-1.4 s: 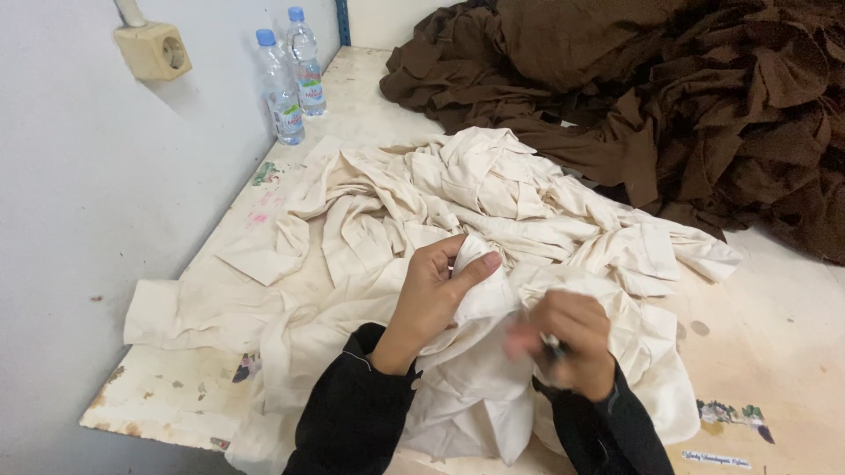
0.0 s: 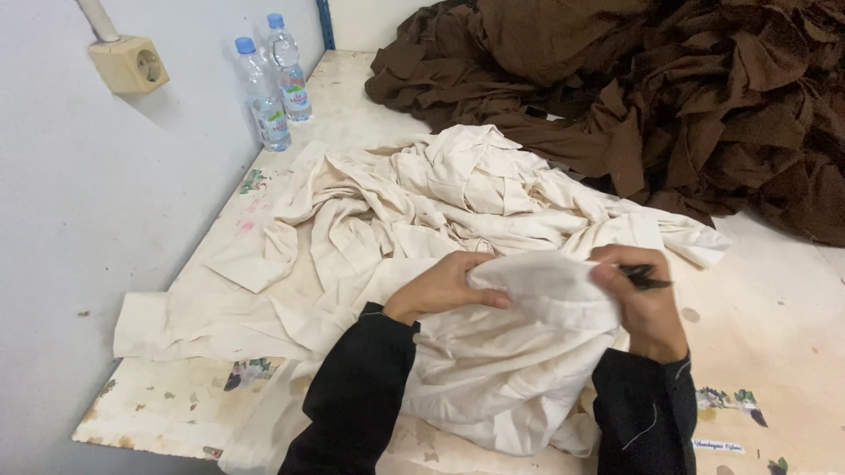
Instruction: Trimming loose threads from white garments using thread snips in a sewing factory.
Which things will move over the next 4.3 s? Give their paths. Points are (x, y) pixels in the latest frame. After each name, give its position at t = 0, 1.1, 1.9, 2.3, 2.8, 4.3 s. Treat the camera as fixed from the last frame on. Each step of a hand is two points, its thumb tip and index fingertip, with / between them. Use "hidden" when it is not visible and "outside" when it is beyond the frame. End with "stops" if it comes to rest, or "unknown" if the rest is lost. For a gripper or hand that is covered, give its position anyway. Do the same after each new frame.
white shirt: (508, 350) (499, 363) (502, 360) (508, 359) (511, 356) (495, 363)
black thread snips: (639, 276) (571, 319) (557, 288) (589, 278) (578, 285) (575, 398)
left hand: (511, 304)/(512, 269) (523, 298)/(519, 300) (514, 293)/(520, 302) (517, 287)/(515, 285) (522, 284)/(527, 281) (432, 273)/(437, 284)
right hand: (590, 264)/(594, 259) (523, 290)/(536, 275) (540, 285)/(538, 282) (535, 274)/(550, 284) (556, 281)/(574, 259) (540, 367)/(540, 341)

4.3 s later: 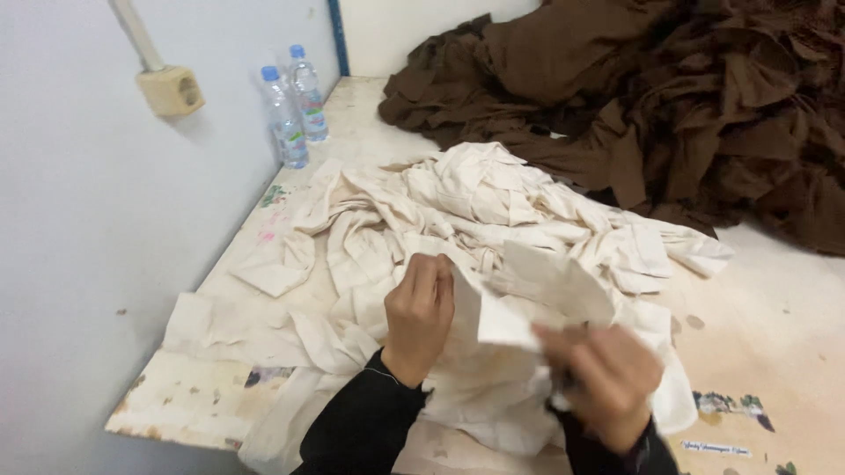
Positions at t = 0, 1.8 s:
white shirt: (495, 354) (460, 371)
black thread snips: (565, 379) outside
left hand: (436, 269)/(441, 279) outside
right hand: (534, 352)/(534, 328) (505, 454)/(501, 456)

